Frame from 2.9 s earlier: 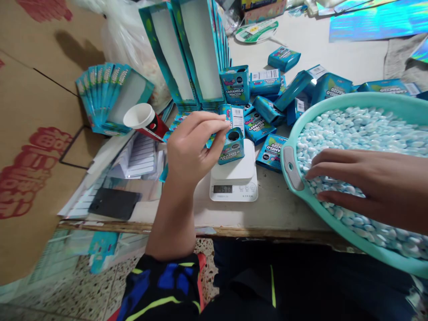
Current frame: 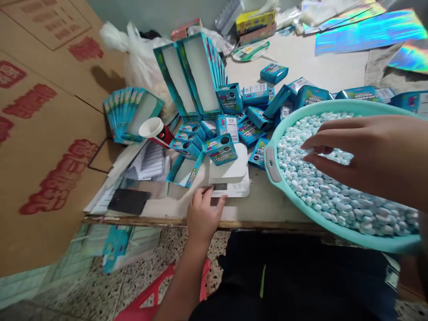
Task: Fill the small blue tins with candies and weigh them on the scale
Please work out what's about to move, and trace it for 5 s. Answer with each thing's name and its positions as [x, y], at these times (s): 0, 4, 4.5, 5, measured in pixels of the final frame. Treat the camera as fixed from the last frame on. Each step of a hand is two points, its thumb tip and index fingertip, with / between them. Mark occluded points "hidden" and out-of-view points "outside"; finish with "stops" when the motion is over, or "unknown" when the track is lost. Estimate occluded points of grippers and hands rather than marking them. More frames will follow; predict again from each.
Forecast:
beige cloth rag: hidden [194, 235] [234, 214] [237, 215]
left hand: [222, 195]/[215, 187] [185, 224]/[173, 215] [238, 228]/[224, 207] [228, 209]/[216, 191]
right hand: [313, 157]/[305, 160] [220, 233]/[214, 225] [232, 220]/[233, 198] [237, 194]/[230, 184]

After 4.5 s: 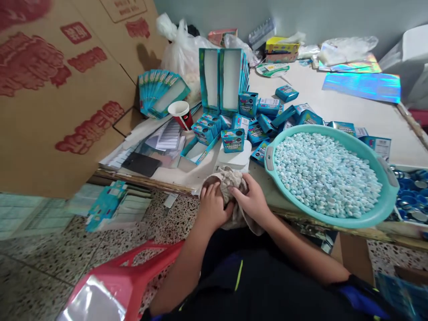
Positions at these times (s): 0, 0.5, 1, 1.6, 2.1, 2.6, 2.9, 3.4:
beige cloth rag: [231, 189] [231, 190] [233, 192] [220, 200] [223, 201] [230, 195] [221, 196] [245, 207]
left hand: [230, 201]/[222, 185] [225, 187]/[218, 171] [227, 188]/[227, 170] [198, 157]/[203, 153] [224, 155]/[226, 155] stops
right hand: [231, 188]/[234, 176] [236, 175]/[231, 167] [235, 176]/[229, 166] [209, 185]/[206, 172] [215, 182]/[216, 179] [230, 183]/[226, 177] [211, 181]/[211, 177] [249, 194]/[244, 189]

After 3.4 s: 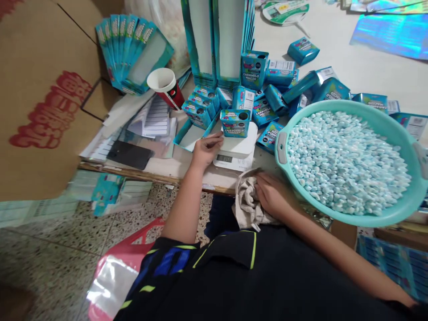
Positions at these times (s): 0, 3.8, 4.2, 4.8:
small blue candy tin: [235, 123] [339, 95] [347, 99] [306, 101]
beige cloth rag: [251, 201] [422, 94] stops
left hand: [226, 142]/[225, 140] [321, 102]/[359, 92] [321, 104]/[359, 102] [304, 114]/[302, 90]
right hand: [255, 186]/[249, 180] [361, 93]/[359, 87] [358, 101]/[365, 91] outside/[365, 82]

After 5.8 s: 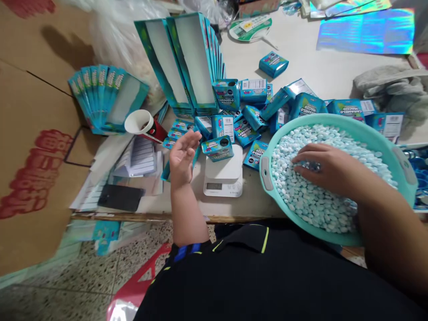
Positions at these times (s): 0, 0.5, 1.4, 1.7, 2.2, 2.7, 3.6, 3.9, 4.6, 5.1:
left hand: [192, 151]/[192, 133] [185, 146]/[190, 134] [187, 147]/[185, 142] [275, 181]/[281, 173] [291, 178]/[292, 181] [298, 173]/[299, 171] [226, 139]/[225, 136] [226, 139]/[227, 139] [307, 202]/[298, 196] [309, 203]/[305, 194]
right hand: [296, 167]/[290, 165] [300, 166]/[291, 166] [302, 161]/[295, 162] [306, 155]/[297, 157] [309, 157]/[301, 156] [303, 160]/[301, 161] [301, 163]/[299, 164] [302, 165]/[298, 163] stops

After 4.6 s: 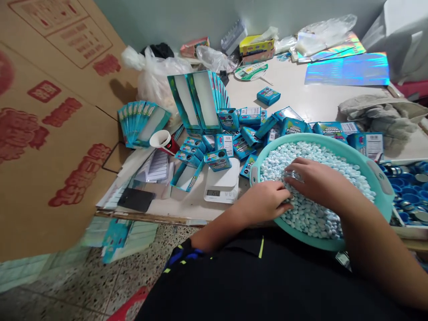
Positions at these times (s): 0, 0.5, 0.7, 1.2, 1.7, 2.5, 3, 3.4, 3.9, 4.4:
small blue candy tin: [217, 160] [217, 160] [217, 160] [217, 160] [194, 164] [185, 165] [180, 160] stops
small blue candy tin: [209, 142] [209, 142] [209, 142] [209, 142] [209, 142] [209, 142] [206, 146] [213, 131] [278, 141] [268, 130]
left hand: [290, 207]/[283, 202] [292, 208]/[290, 200] [293, 208]/[290, 204] [250, 165]/[249, 158] [203, 161]/[201, 160] [195, 161]/[191, 164] [210, 149]/[202, 140] [221, 137]/[209, 130] [291, 150]/[278, 132] [273, 138]/[252, 121]
right hand: [286, 176]/[285, 175] [286, 177]/[285, 176] [286, 177]/[285, 176] [284, 176]/[284, 177] [283, 177]/[283, 179] [282, 178]/[282, 176] [272, 195]/[273, 177] [280, 196]/[282, 187] [292, 205]/[292, 172] [288, 196]/[291, 157]

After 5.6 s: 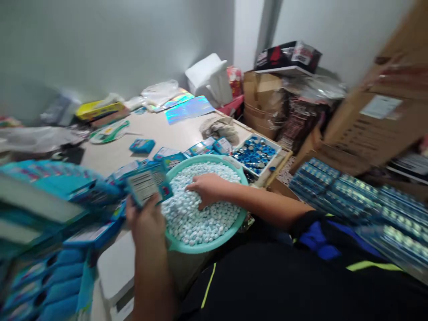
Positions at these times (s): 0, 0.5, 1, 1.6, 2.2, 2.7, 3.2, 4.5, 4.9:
small blue candy tin: hidden hidden [167, 191] [167, 192] [175, 198] [180, 195] [179, 195] [183, 189] [184, 187]
handful of blue-white candies: hidden hidden hidden hidden [202, 201] [200, 183] [160, 193] [174, 185] [175, 184]

